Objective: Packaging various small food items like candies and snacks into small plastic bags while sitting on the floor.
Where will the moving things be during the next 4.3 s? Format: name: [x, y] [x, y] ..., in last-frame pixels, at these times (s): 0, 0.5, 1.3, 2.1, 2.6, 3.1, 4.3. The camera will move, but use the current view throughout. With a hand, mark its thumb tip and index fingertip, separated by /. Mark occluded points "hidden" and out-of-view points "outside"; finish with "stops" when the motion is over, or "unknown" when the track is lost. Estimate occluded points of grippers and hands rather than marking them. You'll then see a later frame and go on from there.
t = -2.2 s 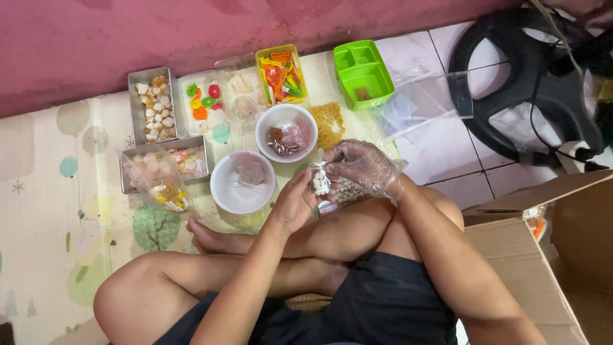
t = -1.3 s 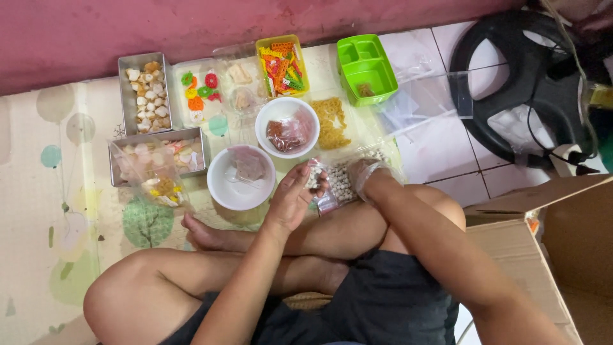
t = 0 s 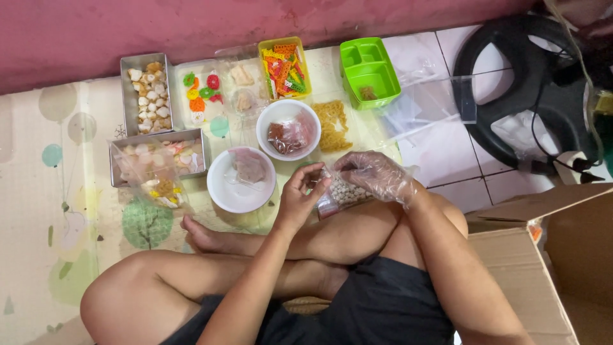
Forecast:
small packet of white round snacks: [321, 178] [318, 185] [322, 184] [327, 192] [316, 191] [315, 191] [280, 212]
left hand: [333, 183]/[324, 165] [341, 186]/[326, 163] [342, 189]/[328, 166] [343, 192]/[336, 170] [334, 191]/[329, 175] [320, 185]/[314, 178] [272, 210]/[270, 204]
right hand: [345, 177]/[337, 169] [341, 179]/[334, 171] [342, 177]/[341, 166] [340, 182]/[345, 173] [337, 182]/[339, 177] [333, 187]/[333, 178] [288, 206]/[289, 193]

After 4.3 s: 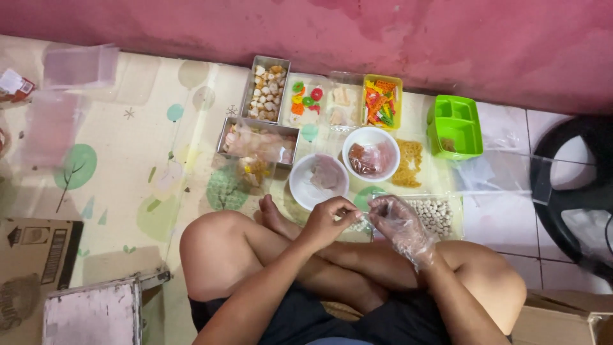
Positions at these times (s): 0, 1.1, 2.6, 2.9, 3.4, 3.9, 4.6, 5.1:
small packet of white round snacks: [361, 221] [255, 123] hidden hidden hidden hidden hidden hidden
clear zip pouch of mixed snacks: [254, 156] [254, 157] [252, 168] [253, 168] [246, 167] [245, 167] [239, 166] [244, 165]
left hand: [358, 216]/[357, 211] [259, 121]/[262, 117] [255, 142]/[238, 138] [252, 139]/[238, 140] [235, 135]/[225, 138] [227, 132]/[225, 132] [215, 162]/[212, 138] [218, 158]/[218, 135]
right hand: [367, 219]/[371, 209] [362, 209]/[362, 200] [360, 213]/[358, 206] [360, 212]/[358, 205] [356, 212]/[356, 206] [355, 209]/[361, 213] [330, 188]/[332, 176] [319, 178]/[324, 180]

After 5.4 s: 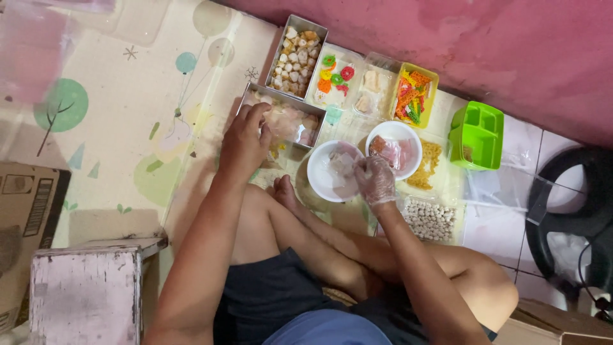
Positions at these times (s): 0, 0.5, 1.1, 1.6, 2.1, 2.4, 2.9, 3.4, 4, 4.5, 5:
clear zip pouch of mixed snacks: [275, 133] [277, 140] [273, 144] [277, 141] [276, 141] [275, 141] [275, 141] [278, 141] [287, 140] stops
clear sachet of pale seasoning: [345, 163] [348, 157] [291, 122] [286, 113] [278, 116] [278, 116] hidden hidden hidden hidden hidden
left hand: [266, 130]/[272, 110] [264, 127]/[264, 121] [262, 130]/[265, 129] [264, 134]/[264, 130] [263, 133]/[264, 128] [265, 133]/[267, 128] [266, 134]/[267, 129] [269, 136]/[272, 131] stops
right hand: [354, 169]/[360, 168] [361, 157]/[366, 155] [311, 118]/[319, 108] [292, 116]/[294, 110] [279, 118]/[280, 110] [274, 118]/[276, 110] [280, 119]/[287, 119] [288, 107]/[309, 101] [359, 105]/[363, 116] [384, 156]/[389, 145] [384, 150]/[389, 150]

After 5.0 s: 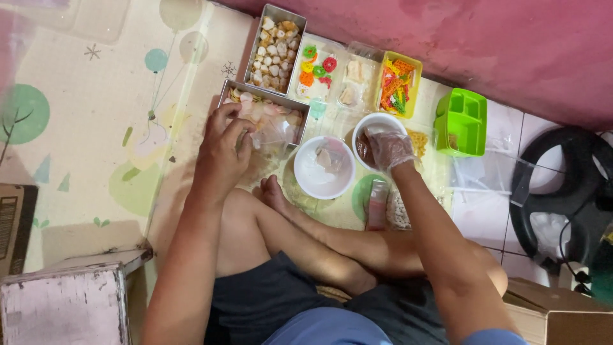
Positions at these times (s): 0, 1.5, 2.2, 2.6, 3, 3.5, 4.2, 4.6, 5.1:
clear zip pouch of mixed snacks: [268, 141] [263, 148] [264, 149] [264, 149] [265, 147] [266, 145] [265, 145] [266, 141] [304, 145]
sachet of red-brown seasoning: [364, 144] [259, 131] [244, 120] [249, 130] hidden hidden hidden hidden hidden
left hand: [249, 136]/[251, 132] [249, 140]/[250, 139] [250, 139]/[249, 138] [250, 139]/[249, 135] [251, 138]/[250, 135] [257, 139]/[256, 137] [256, 134]/[254, 132] [254, 132]/[251, 129] [290, 142]/[288, 141]
right hand: [365, 142]/[369, 142] [280, 105]/[281, 106] [260, 105]/[264, 105] [259, 114]/[267, 107] [266, 110]/[281, 86] [281, 108]/[282, 76] [261, 107]/[280, 74] [352, 152]/[356, 146] [401, 184]/[401, 175]

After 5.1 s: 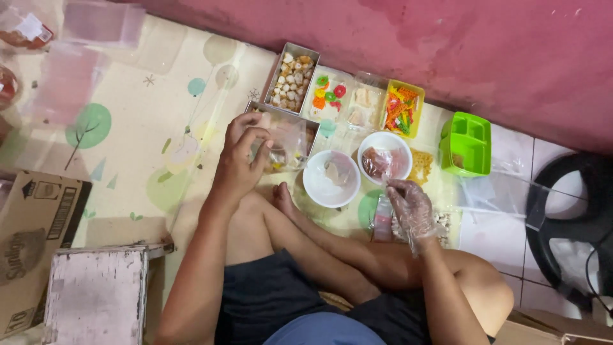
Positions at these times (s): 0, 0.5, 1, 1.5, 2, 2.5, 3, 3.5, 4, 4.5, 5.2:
clear zip pouch of mixed snacks: [281, 144] [373, 190] [409, 205] [426, 216] [421, 217] [403, 218] [413, 223] [413, 221] [409, 218] [406, 214] [407, 220]
left hand: [270, 142]/[269, 141] [376, 185]/[378, 182] [416, 215]/[422, 187] [433, 237]/[428, 205] [438, 241]/[414, 216] [430, 249]/[389, 227] [420, 238]/[425, 222] [428, 235]/[427, 214] [426, 248]/[423, 218] [428, 250]/[402, 223] [419, 235]/[410, 216]
right hand: [387, 193]/[388, 186] [388, 181]/[393, 170] [419, 197]/[418, 195] [435, 212]/[437, 199] [428, 207]/[428, 207] [418, 213]/[416, 210] [426, 205]/[425, 206] [424, 206]/[419, 207] [420, 209]/[418, 209] [420, 209]/[417, 210] [427, 208]/[423, 207]

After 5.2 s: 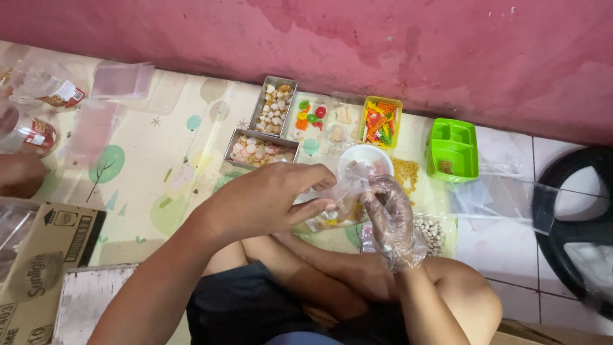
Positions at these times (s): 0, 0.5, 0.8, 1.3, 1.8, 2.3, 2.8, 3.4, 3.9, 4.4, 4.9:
clear zip pouch of mixed snacks: [335, 200] [328, 194] [327, 192] [324, 194] [327, 197] [327, 198] [326, 200] [322, 199] [327, 197] [324, 192] [320, 205]
left hand: [320, 205]/[319, 190] [309, 199]/[285, 156] [311, 200]/[280, 165] [315, 217]/[308, 188] [310, 216]/[306, 193] [308, 221]/[318, 185] [312, 220]/[306, 196] [293, 216]/[289, 212] [300, 205]/[297, 188] [294, 189]/[292, 179] [298, 193]/[297, 188]
right hand: [370, 193]/[370, 193] [372, 185]/[373, 187] [366, 188]/[368, 190] [362, 192]/[364, 194] [361, 199]/[364, 196] [360, 204]/[363, 198] [360, 197]/[358, 197] [358, 194]/[355, 196] [361, 192]/[363, 194] stops

